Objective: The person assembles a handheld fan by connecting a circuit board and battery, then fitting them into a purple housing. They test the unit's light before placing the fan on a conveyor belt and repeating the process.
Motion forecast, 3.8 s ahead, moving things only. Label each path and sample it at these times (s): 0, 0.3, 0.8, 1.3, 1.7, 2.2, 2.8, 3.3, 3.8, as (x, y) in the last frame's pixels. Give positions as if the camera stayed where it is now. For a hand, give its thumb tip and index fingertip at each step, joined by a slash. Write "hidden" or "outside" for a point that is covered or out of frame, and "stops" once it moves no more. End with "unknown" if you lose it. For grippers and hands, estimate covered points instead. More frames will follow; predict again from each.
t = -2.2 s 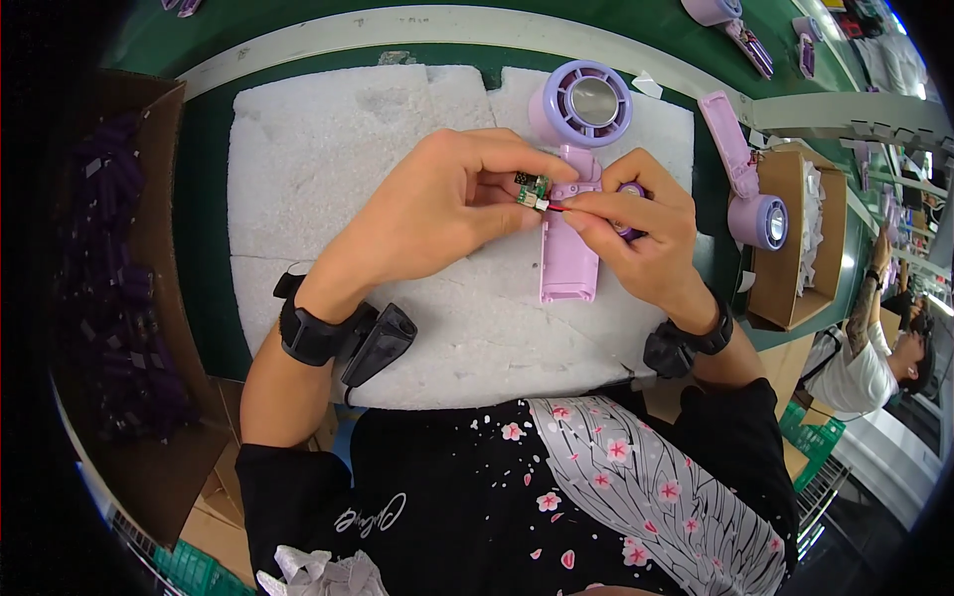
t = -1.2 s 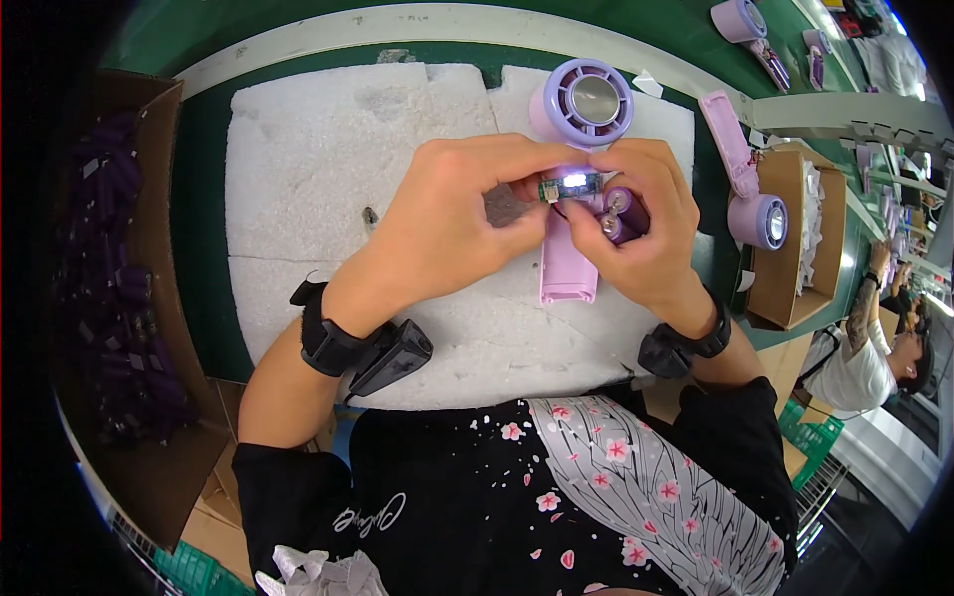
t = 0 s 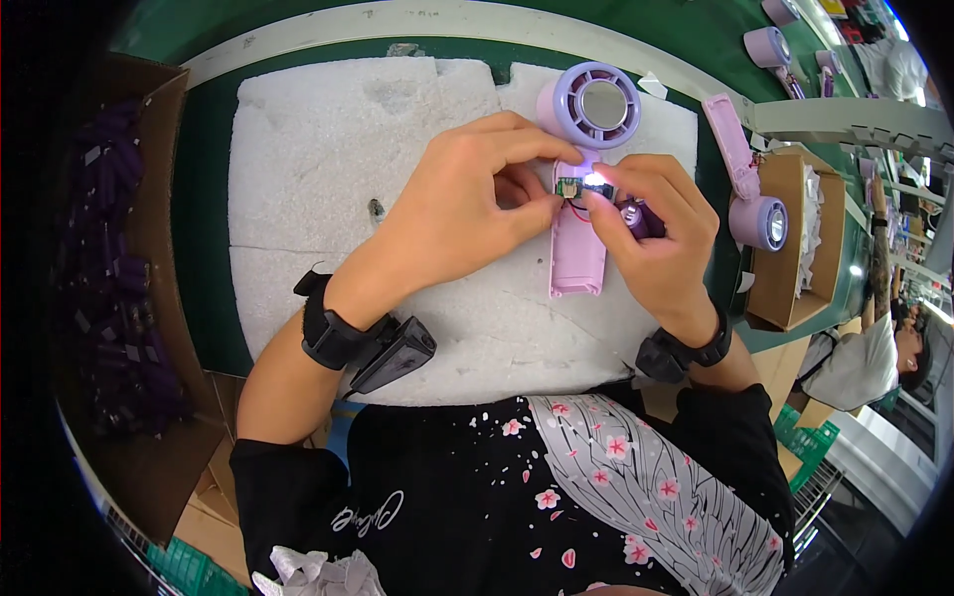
purple handheld fan housing: (583, 167) (581, 168) (580, 170) (582, 170) (582, 171) (581, 166) (534, 130) (539, 130) (525, 135)
purple battery pack: (641, 219) (634, 228) (629, 236) (632, 238) (631, 238) (637, 207) (599, 188) (592, 183) (573, 183)
small green circuit board: (583, 188) (578, 191) (575, 193) (577, 194) (576, 193) (584, 192) (530, 148) (534, 150) (521, 157)
left hand: (540, 199)/(571, 162) (541, 206)/(579, 163) (541, 199)/(577, 163) (538, 205)/(576, 168) (544, 200)/(576, 162) (544, 196)/(588, 177) (495, 171)/(536, 139) (509, 169)/(544, 141) (493, 174)/(532, 146)
right hand: (591, 202)/(599, 174) (591, 205)/(596, 180) (594, 207)/(598, 180) (598, 212)/(602, 181) (594, 209)/(597, 178) (590, 219)/(605, 175) (626, 198)/(628, 173) (613, 204)/(619, 192) (595, 211)/(603, 203)

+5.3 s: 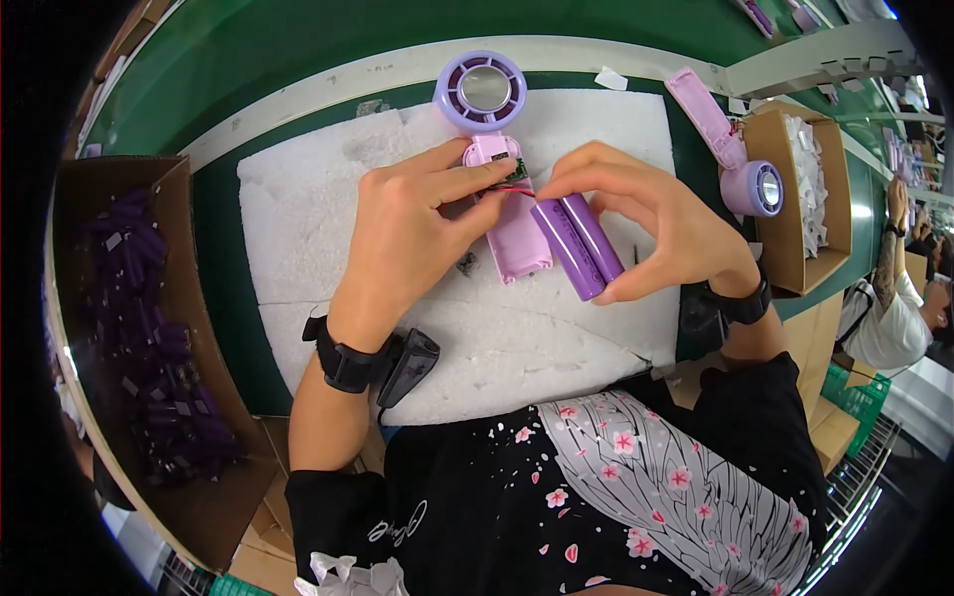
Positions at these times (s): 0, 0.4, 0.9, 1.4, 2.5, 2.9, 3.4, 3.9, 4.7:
purple handheld fan housing: (496, 159) (501, 158) (510, 158) (514, 155) (565, 139) outside stops
purple battery pack: (577, 246) (529, 248) (532, 235) (526, 229) (578, 219) hidden hidden hidden hidden
purple handheld fan housing: (730, 150) (730, 150) (730, 150) (730, 150) (730, 150) (730, 150) (695, 119) (662, 187) (537, 175)
purple battery pack: hidden hidden hidden hidden hidden hidden (143, 199) (165, 231) (600, 170)
left hand: (492, 199)/(501, 164) (488, 199)/(511, 161) (499, 193)/(519, 164) (513, 227)/(521, 164) (569, 207)/(581, 148) (223, 149)/(200, 136) (169, 203)/(166, 196) (131, 222)/(123, 212) (515, 184)/(501, 155)
right hand: (606, 304)/(540, 193) (556, 287)/(519, 208) (553, 279)/(543, 234) (536, 276)/(528, 192) (588, 240)/(573, 169) (588, 154)/(577, 112) (681, 129)/(698, 91) (658, 173)/(634, 131) (560, 187)/(547, 153)

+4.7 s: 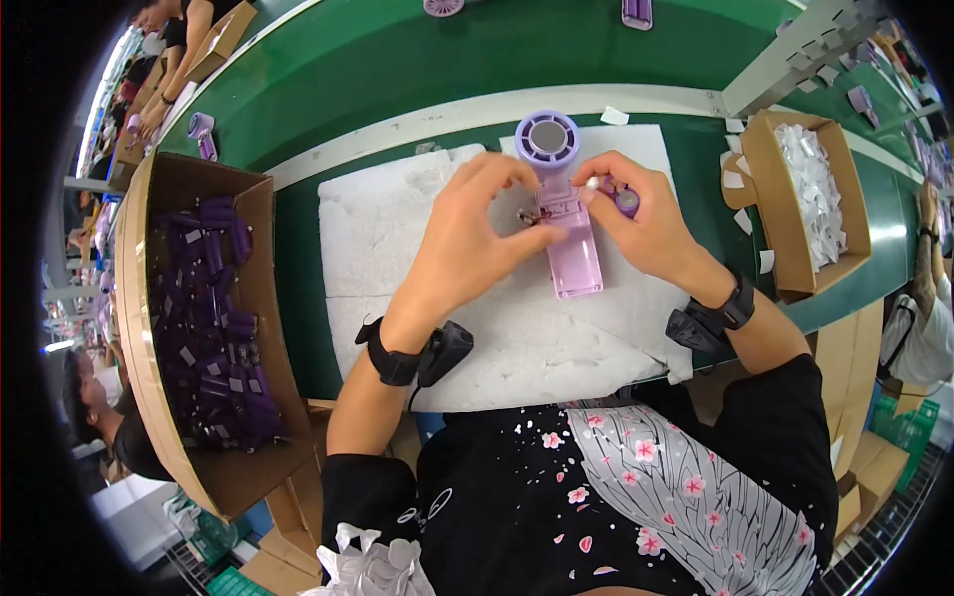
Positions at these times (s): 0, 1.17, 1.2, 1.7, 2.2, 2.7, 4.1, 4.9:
purple battery pack: (619, 197) (603, 254) (601, 254) (598, 254) (603, 238) (608, 230) (605, 232) (601, 239)
small green circuit board: (529, 216) (538, 226) (536, 226) (553, 227) (542, 223) (531, 227) (529, 216) (552, 222)
left hand: (541, 208)/(528, 183) (531, 257)/(544, 239) (529, 254)/(543, 237) (541, 262)/(556, 245) (544, 253)/(545, 241) (536, 249)/(545, 228) (531, 248)/(534, 210) (528, 247)/(541, 204)
right hand: (584, 213)/(572, 184) (577, 255)/(576, 240) (576, 255)/(575, 240) (574, 252)/(573, 237) (571, 253)/(573, 237) (565, 247)/(562, 234) (565, 251)/(560, 236) (567, 237)/(561, 206)

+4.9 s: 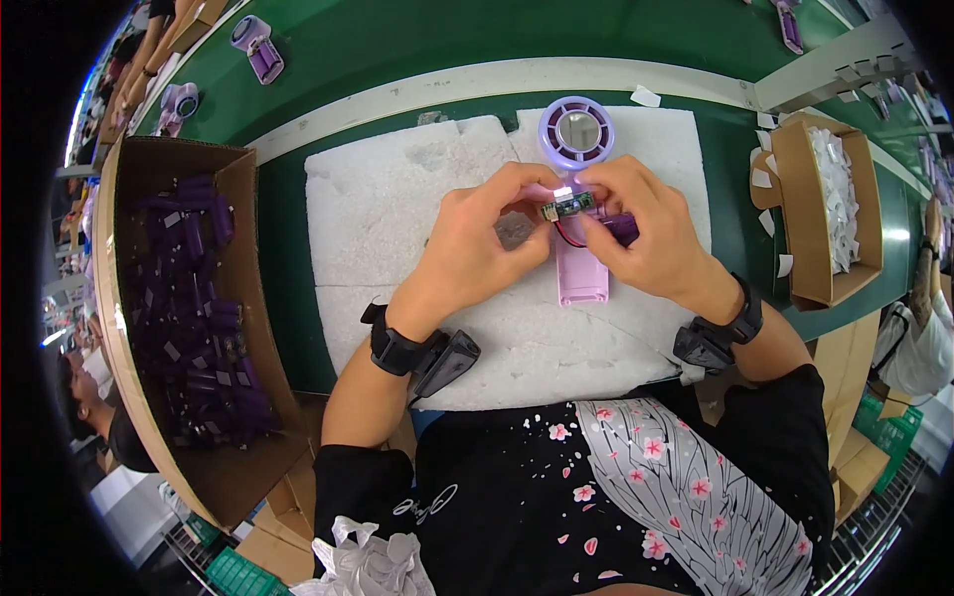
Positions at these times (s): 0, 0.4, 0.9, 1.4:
left hand: (541, 230)/(557, 184) (541, 219)/(557, 191) (550, 217)/(561, 194) (562, 236)/(570, 183)

